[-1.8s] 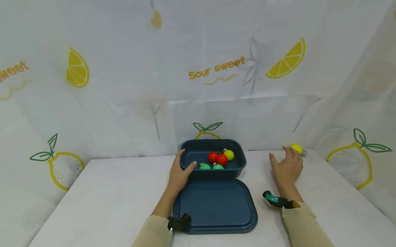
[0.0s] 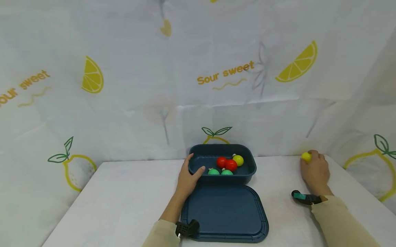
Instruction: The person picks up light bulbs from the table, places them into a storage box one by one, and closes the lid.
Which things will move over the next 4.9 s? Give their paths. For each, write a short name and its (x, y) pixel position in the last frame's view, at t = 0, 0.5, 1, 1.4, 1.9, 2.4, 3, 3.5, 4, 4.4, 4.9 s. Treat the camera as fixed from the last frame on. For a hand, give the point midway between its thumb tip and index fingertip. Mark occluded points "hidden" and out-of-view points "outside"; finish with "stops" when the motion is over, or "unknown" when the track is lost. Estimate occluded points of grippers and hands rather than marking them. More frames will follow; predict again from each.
yellow light bulb: (306, 157) (303, 160) (301, 163) (300, 165) (295, 167) (288, 169) (275, 170) (268, 171) (269, 165) (265, 159) (254, 160)
right hand: (313, 157) (309, 158) (307, 162) (304, 164) (299, 167) (292, 168) (279, 169) (270, 170) (270, 164) (267, 157) (258, 158)

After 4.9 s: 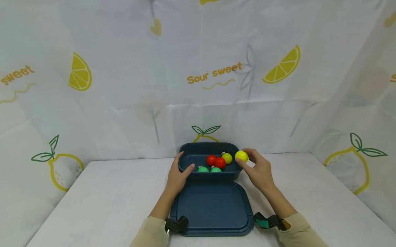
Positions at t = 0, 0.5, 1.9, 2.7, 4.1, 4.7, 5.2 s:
yellow light bulb: (241, 157) (238, 160) (235, 163) (236, 164) (235, 163) (227, 169) (227, 169)
right hand: (245, 155) (241, 158) (239, 162) (240, 162) (240, 161) (240, 161) (246, 159)

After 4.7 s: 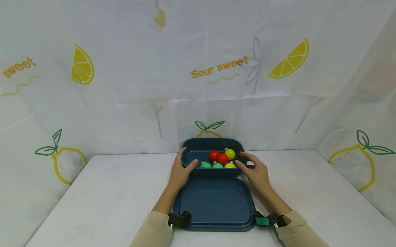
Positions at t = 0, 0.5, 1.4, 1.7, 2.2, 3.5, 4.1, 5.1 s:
right hand: (244, 158) (249, 155) (256, 171) (256, 184) (255, 205) (253, 204) (253, 204) (253, 196)

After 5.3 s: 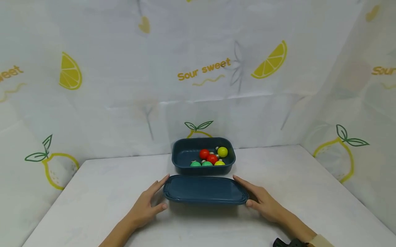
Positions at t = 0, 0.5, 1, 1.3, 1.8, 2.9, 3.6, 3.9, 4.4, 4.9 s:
dark blue box lid: (206, 189) (202, 184) (205, 160) (203, 141) (204, 131) (204, 123) (200, 119) (199, 122) (196, 126) (200, 130)
left hand: (173, 189) (167, 177) (168, 158) (165, 140) (168, 131) (171, 132) (174, 131) (174, 130) (172, 131) (176, 134)
right hand: (242, 188) (248, 178) (254, 152) (252, 131) (251, 123) (248, 119) (241, 121) (237, 124) (233, 129) (236, 130)

